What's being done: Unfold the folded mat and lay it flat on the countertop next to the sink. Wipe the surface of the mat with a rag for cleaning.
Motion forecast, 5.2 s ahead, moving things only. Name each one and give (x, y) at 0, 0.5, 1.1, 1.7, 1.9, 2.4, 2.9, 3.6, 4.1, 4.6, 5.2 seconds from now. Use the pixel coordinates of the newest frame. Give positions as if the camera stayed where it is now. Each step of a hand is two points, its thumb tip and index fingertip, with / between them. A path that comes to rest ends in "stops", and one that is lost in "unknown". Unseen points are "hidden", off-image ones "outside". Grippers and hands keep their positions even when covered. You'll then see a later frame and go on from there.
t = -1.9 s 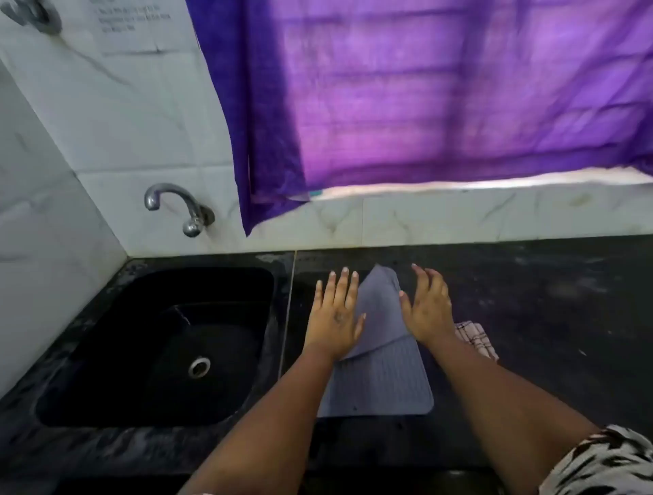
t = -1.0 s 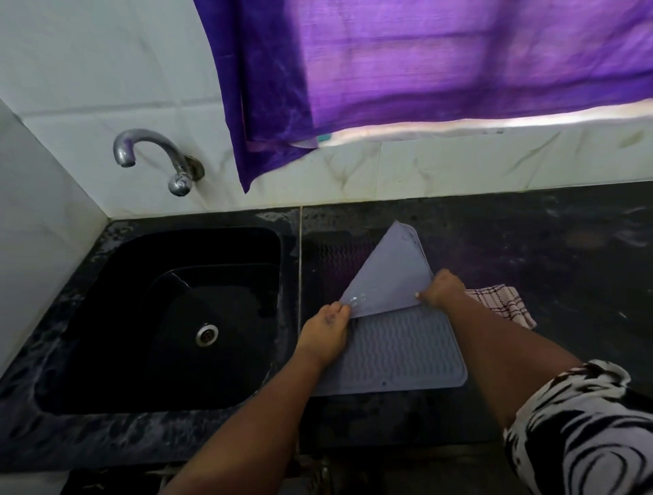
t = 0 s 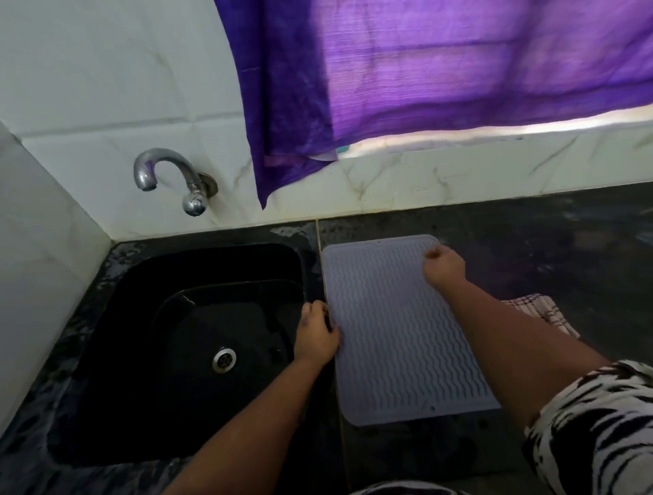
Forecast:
checkered rag: (541, 313) (541, 316) (506, 307) (385, 286) (353, 252) (333, 268) (330, 256) (332, 270) (345, 284) (343, 331) (343, 318)
left hand: (336, 322)/(330, 315) (388, 309)/(369, 284) (396, 317)/(379, 297) (314, 274)/(313, 275) (314, 268)/(322, 249) (317, 262)/(326, 257) (313, 264)/(325, 240) (320, 270)/(327, 250) (329, 273)/(330, 253) (329, 281)/(328, 261) (326, 290)/(331, 272)
right hand: (432, 259)/(427, 255) (498, 326)/(519, 300) (523, 313)/(515, 302) (376, 286)/(369, 281) (361, 254)/(350, 242) (330, 269)/(339, 264) (331, 257)/(332, 251) (332, 266)/(336, 261) (342, 285)/(344, 279) (343, 333)/(350, 328) (347, 317)/(347, 310)

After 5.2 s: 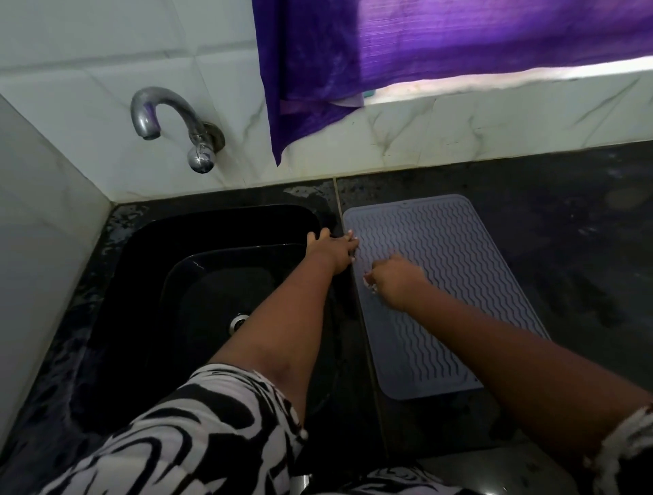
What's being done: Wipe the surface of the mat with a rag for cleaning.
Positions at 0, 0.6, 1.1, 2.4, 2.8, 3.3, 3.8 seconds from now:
checkered rag: (371, 285) (370, 285) (392, 362) (391, 330) (408, 300) (366, 230) (362, 210)
left hand: (351, 255)/(355, 236) (346, 273)/(354, 268) (339, 301)/(358, 272) (377, 315)/(372, 292) (365, 276)/(367, 270) (353, 237)/(352, 227) (348, 223)/(351, 211)
right hand: (377, 285)/(376, 276) (370, 288)/(374, 284) (399, 365)/(391, 351) (401, 339)/(399, 329) (398, 302)/(395, 289) (369, 236)/(369, 237) (369, 214)/(370, 213)

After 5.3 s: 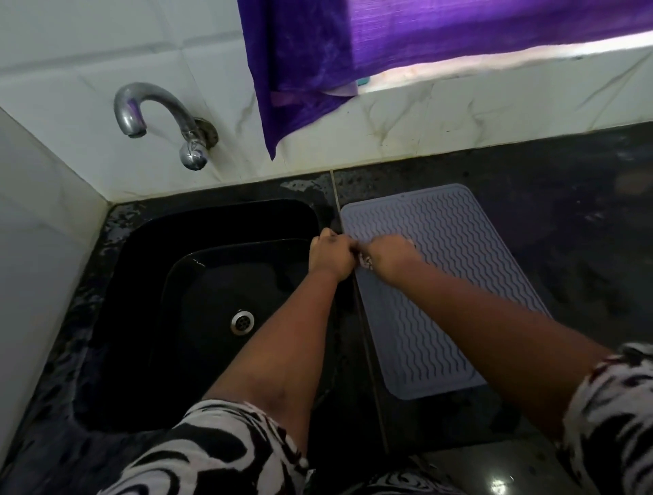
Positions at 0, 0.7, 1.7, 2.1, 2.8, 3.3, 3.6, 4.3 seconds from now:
checkered rag: (366, 260) (383, 289) (422, 371) (444, 324) (379, 210) (405, 253) (381, 209) (390, 219)
left hand: (349, 249)/(356, 247) (370, 287)/(368, 273) (381, 313)/(366, 286) (384, 295)/(364, 270) (374, 232)/(367, 204) (374, 229)/(368, 207) stops
right hand: (368, 265)/(367, 258) (381, 291)/(381, 283) (440, 381)/(423, 363) (436, 321)/(423, 315) (385, 211)/(381, 207) (405, 259)/(400, 247) (382, 210)/(382, 206) (394, 218)/(389, 211)

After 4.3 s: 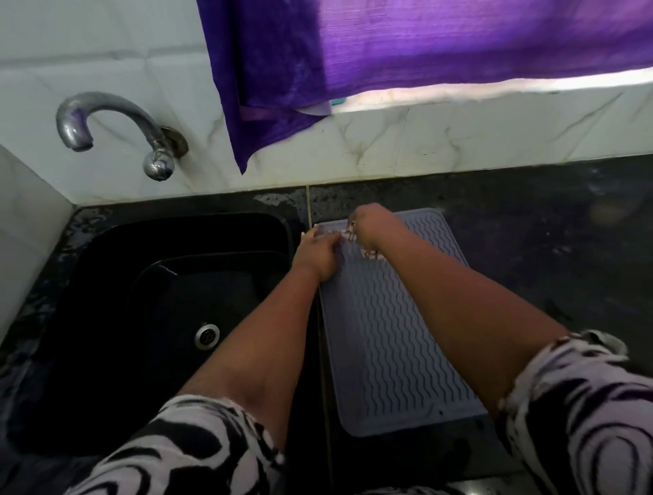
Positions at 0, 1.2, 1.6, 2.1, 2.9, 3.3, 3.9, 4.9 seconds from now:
checkered rag: (358, 242) (380, 336) (403, 350) (407, 419) (383, 219) (377, 252) (373, 247) (398, 337)
left hand: (338, 252)/(341, 230) (365, 309)/(345, 273) (366, 329)/(358, 295) (362, 349)/(355, 316) (364, 243)/(362, 217) (365, 242)/(360, 223) (363, 254)/(351, 233) (369, 304)/(364, 280)
right hand: (361, 242)/(359, 234) (383, 337)/(386, 332) (393, 342)/(393, 325) (409, 415)/(403, 389) (393, 232)/(384, 215) (378, 250)/(381, 248) (374, 247)/(376, 245) (410, 345)/(404, 332)

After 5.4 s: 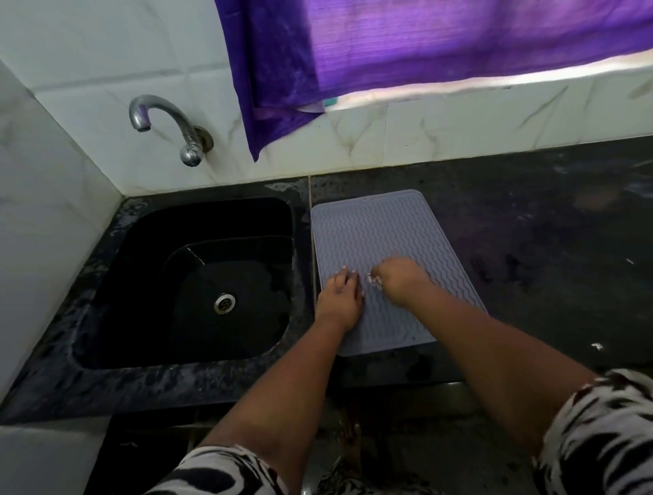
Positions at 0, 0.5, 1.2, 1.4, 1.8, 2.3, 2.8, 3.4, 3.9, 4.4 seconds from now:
checkered rag: (375, 280) (398, 342) (422, 349) (429, 270) (398, 209) (378, 211) (379, 215) (398, 275) (391, 268) (414, 310)
left hand: (361, 288)/(351, 270) (362, 293)/(351, 268) (374, 310)/(361, 291) (370, 277)/(358, 272) (369, 231)/(362, 217) (369, 214)/(363, 200) (369, 223)/(364, 206) (370, 235)/(361, 218) (379, 262)/(369, 242) (393, 294)/(389, 264)
right hand: (383, 282)/(380, 277) (400, 338)/(394, 323) (417, 343)/(410, 326) (406, 263)/(418, 248) (389, 207)/(392, 193) (377, 207)/(381, 209) (380, 216)/(384, 213) (401, 276)/(400, 268) (396, 269)/(396, 268) (413, 308)/(414, 304)

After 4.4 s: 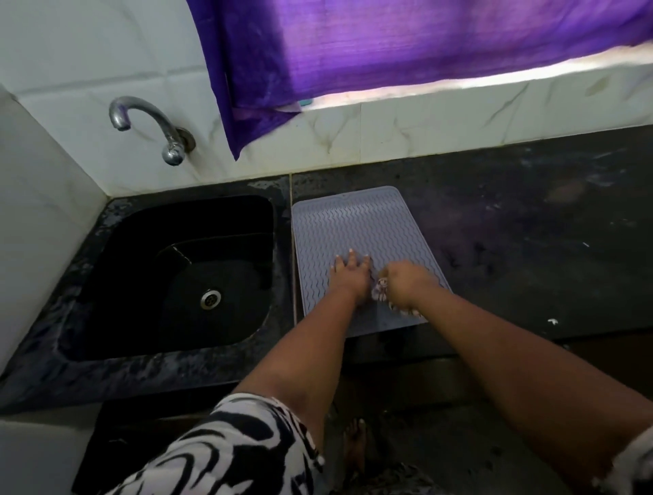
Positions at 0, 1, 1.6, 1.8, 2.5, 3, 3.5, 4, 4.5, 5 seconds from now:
checkered rag: (385, 293) (407, 231) (364, 196) (365, 201) (369, 220) (409, 261) (406, 295) (401, 293) (414, 322) (433, 267)
left hand: (367, 281)/(364, 254) (361, 235)/(354, 231) (361, 205)/(360, 190) (359, 206)/(357, 194) (363, 225)/(359, 213) (376, 244)/(368, 227) (382, 273)/(372, 250) (378, 276)/(375, 254) (380, 279)/(375, 260) (379, 252)/(373, 256)
right hand: (383, 291)/(385, 288) (406, 230)/(403, 227) (365, 192)/(368, 197) (369, 195)/(371, 201) (375, 218)/(374, 218) (405, 258)/(401, 261) (409, 295)/(403, 286) (410, 296)/(398, 284) (426, 322)/(413, 313) (428, 256)/(428, 260)

